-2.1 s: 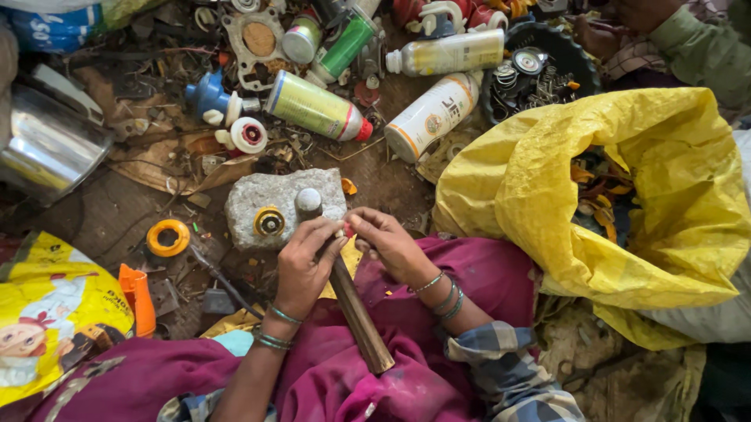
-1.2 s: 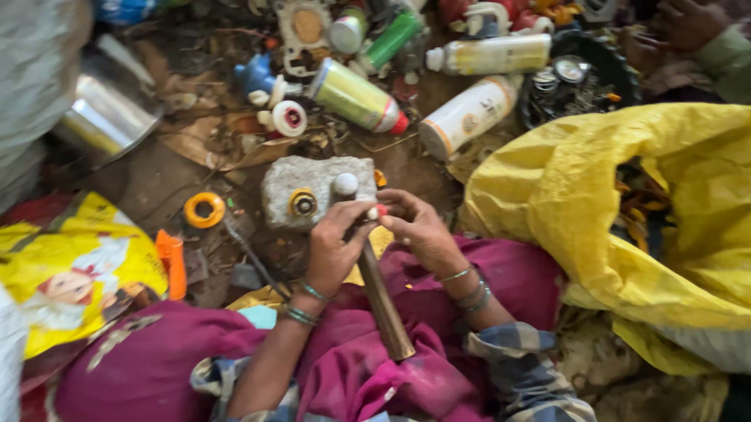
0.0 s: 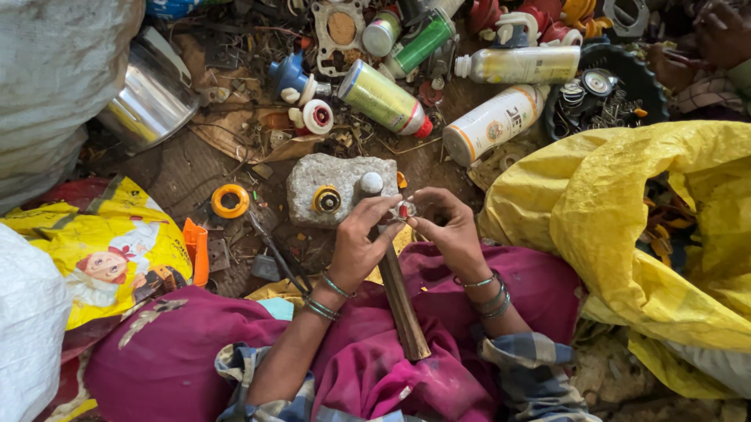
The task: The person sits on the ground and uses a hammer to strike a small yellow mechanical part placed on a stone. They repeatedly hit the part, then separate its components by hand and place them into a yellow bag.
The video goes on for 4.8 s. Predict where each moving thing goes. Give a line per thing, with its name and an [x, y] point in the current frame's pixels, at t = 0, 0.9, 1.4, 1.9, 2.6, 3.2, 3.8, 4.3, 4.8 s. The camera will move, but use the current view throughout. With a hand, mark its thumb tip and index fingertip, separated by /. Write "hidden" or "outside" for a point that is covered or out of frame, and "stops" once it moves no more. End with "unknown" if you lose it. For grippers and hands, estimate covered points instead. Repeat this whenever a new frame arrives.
small red and white valve piece: [404, 211] [406, 211] [406, 212] [405, 212] [406, 214] [406, 210] [396, 218] [403, 232] [397, 242]
left hand: [402, 225]/[398, 199] [401, 225]/[401, 206] [401, 226]/[398, 206] [401, 223]/[398, 206] [406, 227]/[399, 205] [397, 216]/[397, 203] [389, 221]/[386, 215] [396, 243]/[397, 224] [390, 249]/[394, 238]
right hand: [412, 221]/[416, 199] [415, 213]/[409, 209] [420, 209]/[410, 208] [416, 213]/[407, 204] [416, 216]/[408, 206] [408, 217]/[403, 204] [398, 225]/[394, 211] [407, 238]/[403, 220] [395, 252]/[394, 236]

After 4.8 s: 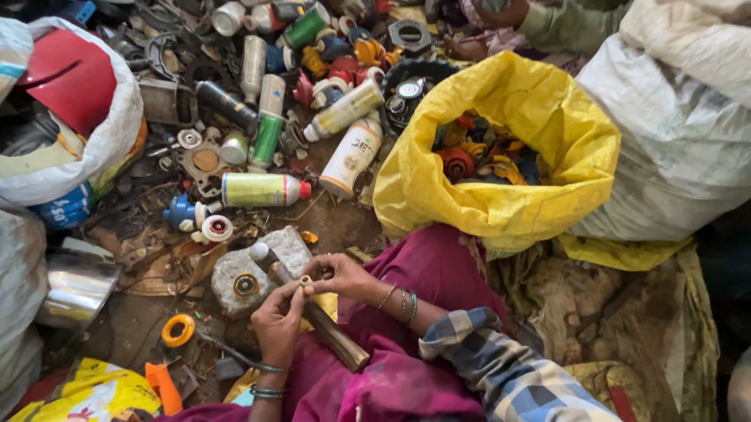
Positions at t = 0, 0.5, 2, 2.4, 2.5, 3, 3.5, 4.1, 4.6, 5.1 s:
small red and white valve piece: [305, 281] [306, 286] [304, 283] [301, 287] [301, 289] [301, 275] [301, 257] [304, 262] [308, 273] [301, 279]
left hand: [300, 289]/[300, 280] [303, 292]/[299, 291] [296, 291]/[294, 288] [284, 288]/[290, 285] [281, 288]/[285, 287] [285, 284]/[285, 276] [294, 283]/[285, 268] [292, 283]/[287, 272] [301, 288]/[296, 276] [290, 280]/[284, 278]
right hand: [308, 289]/[303, 279] [310, 296]/[304, 286] [307, 284]/[308, 275] [306, 284]/[301, 281] [307, 287]/[298, 284] [310, 272]/[300, 271] [310, 258]/[304, 250] [321, 248]/[315, 255] [316, 262]/[319, 271] [310, 272]/[306, 273]

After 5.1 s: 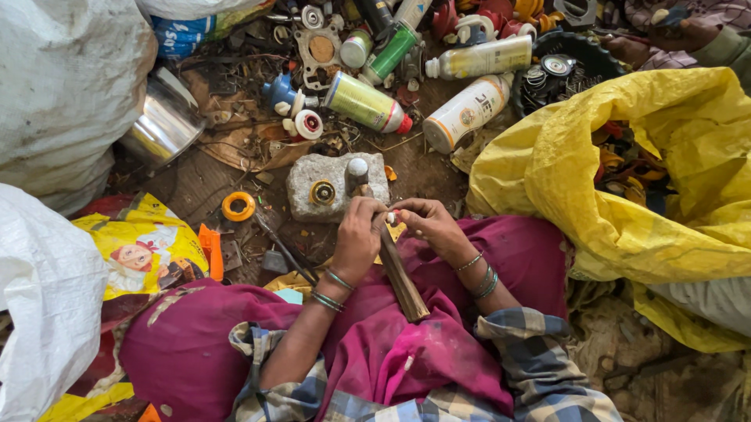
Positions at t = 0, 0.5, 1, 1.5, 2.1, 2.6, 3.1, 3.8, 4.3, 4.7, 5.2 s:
small red and white valve piece: [393, 217] [393, 214] [396, 210] [406, 206] [390, 223] [398, 208] [387, 215] [391, 212] [393, 210] [388, 217] [386, 212]
left hand: [386, 213]/[382, 209] [377, 206]/[373, 203] [357, 198]/[363, 196] [401, 216]/[401, 201] [387, 234]/[381, 222] [387, 218]/[386, 204] [384, 225]/[385, 208] [385, 223]/[388, 203] [389, 222]/[387, 211] [386, 227]/[382, 216] [375, 216]/[376, 208]
right hand: [402, 214]/[393, 213] [400, 220]/[388, 209] [403, 212]/[394, 204] [416, 199]/[412, 205] [396, 221]/[395, 221] [410, 206]/[403, 204] [394, 214]/[388, 211] [397, 212]/[391, 210] [394, 214]/[389, 212] [390, 220]/[389, 217] [396, 211]/[384, 205]

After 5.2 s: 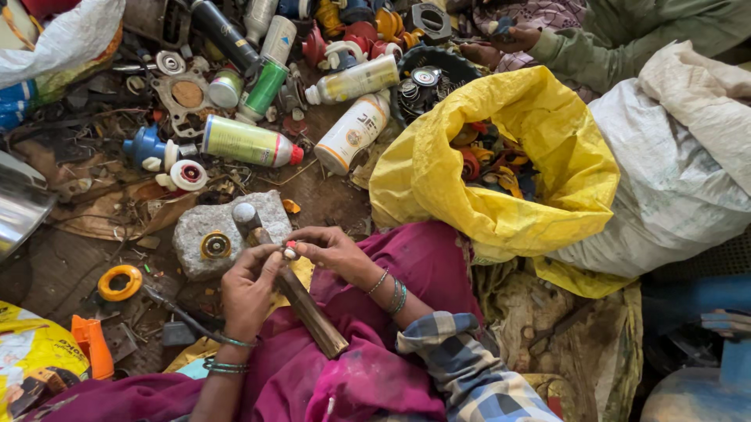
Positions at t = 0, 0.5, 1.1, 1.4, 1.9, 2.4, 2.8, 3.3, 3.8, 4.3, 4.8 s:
round yellow and metal mechanical part: [215, 246] [215, 246] [215, 246] [215, 246] [215, 246] [215, 246] [213, 248] [154, 236] [165, 243] [183, 237] [211, 246]
hammer with wooden handle: [290, 286] [290, 286] [290, 286] [290, 286] [290, 286] [282, 300] [276, 298] [269, 299] stops
left hand: [278, 256]/[278, 247] [286, 259]/[283, 247] [288, 260]/[287, 254] [295, 263]/[301, 247] [126, 253]/[86, 233] [225, 266]/[199, 234] [223, 257]/[209, 235] [141, 240]/[158, 229] [139, 236]/[175, 230] [212, 242]/[179, 224] [219, 262]/[202, 234]
right hand: [298, 247]/[287, 242] [297, 246]/[286, 240] [295, 251]/[284, 246] [307, 241]/[303, 236] [338, 207]/[323, 204] [274, 252]/[262, 265] [264, 268]/[265, 283] [259, 270]/[261, 284] [258, 270]/[258, 283] [259, 268]/[260, 279] [260, 269]/[257, 271]

